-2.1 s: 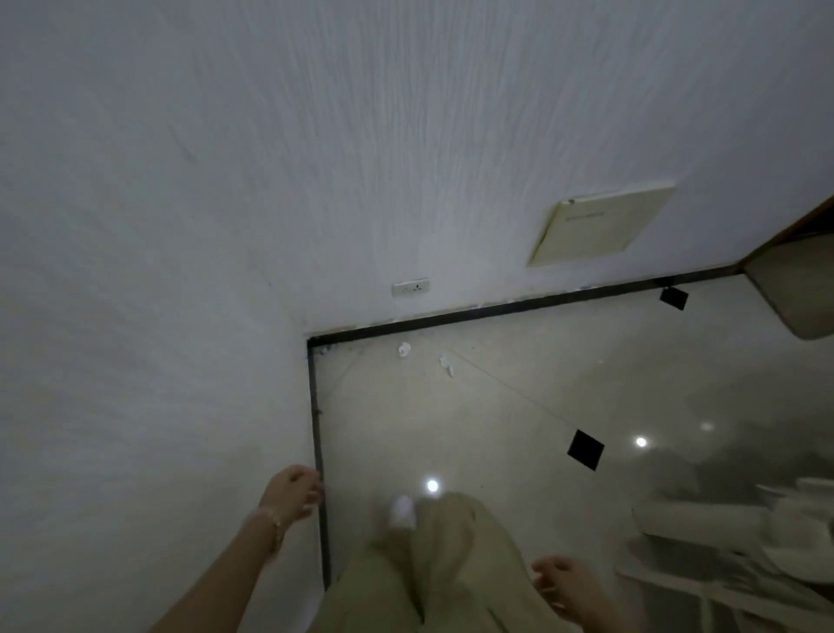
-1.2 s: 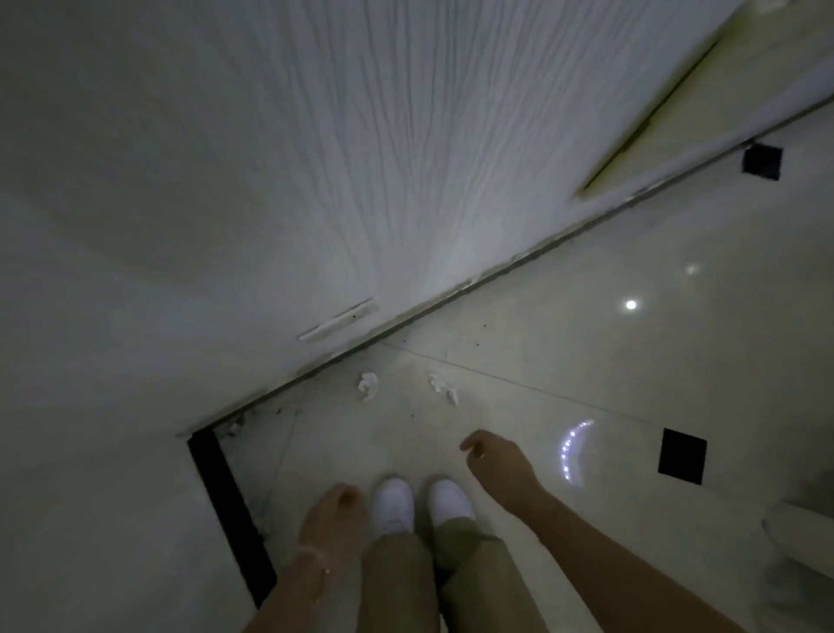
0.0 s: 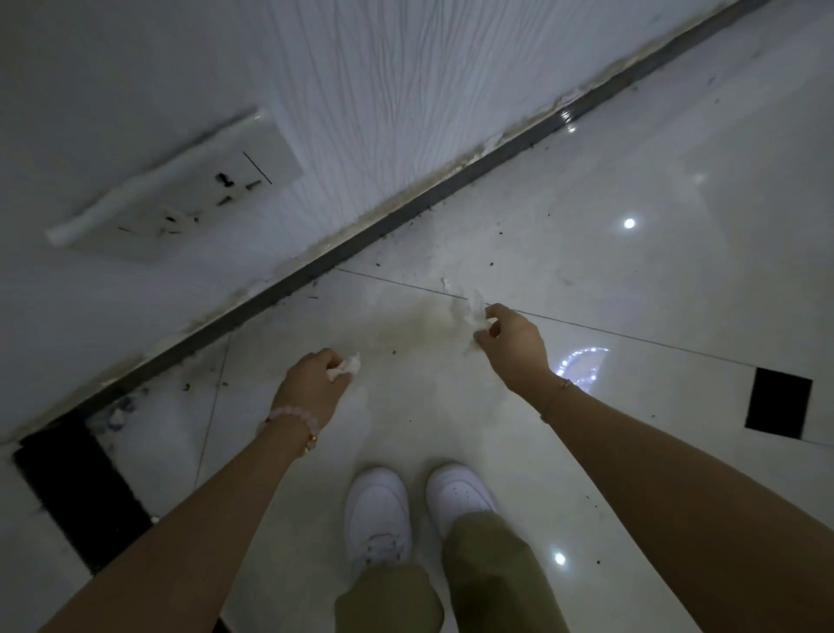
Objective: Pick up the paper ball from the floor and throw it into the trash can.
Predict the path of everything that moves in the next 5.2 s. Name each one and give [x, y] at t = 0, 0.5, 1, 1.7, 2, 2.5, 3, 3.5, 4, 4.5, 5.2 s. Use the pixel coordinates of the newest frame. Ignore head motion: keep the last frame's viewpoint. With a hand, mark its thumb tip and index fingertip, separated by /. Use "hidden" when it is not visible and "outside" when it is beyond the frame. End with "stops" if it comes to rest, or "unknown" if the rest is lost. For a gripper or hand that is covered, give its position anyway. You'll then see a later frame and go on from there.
ragged twisted white tissue: [478, 315] [442, 288] [444, 300] hidden hidden hidden hidden hidden hidden hidden hidden
right hand: [478, 323]/[481, 321] [440, 300]/[456, 277] [443, 306]/[451, 302] unknown

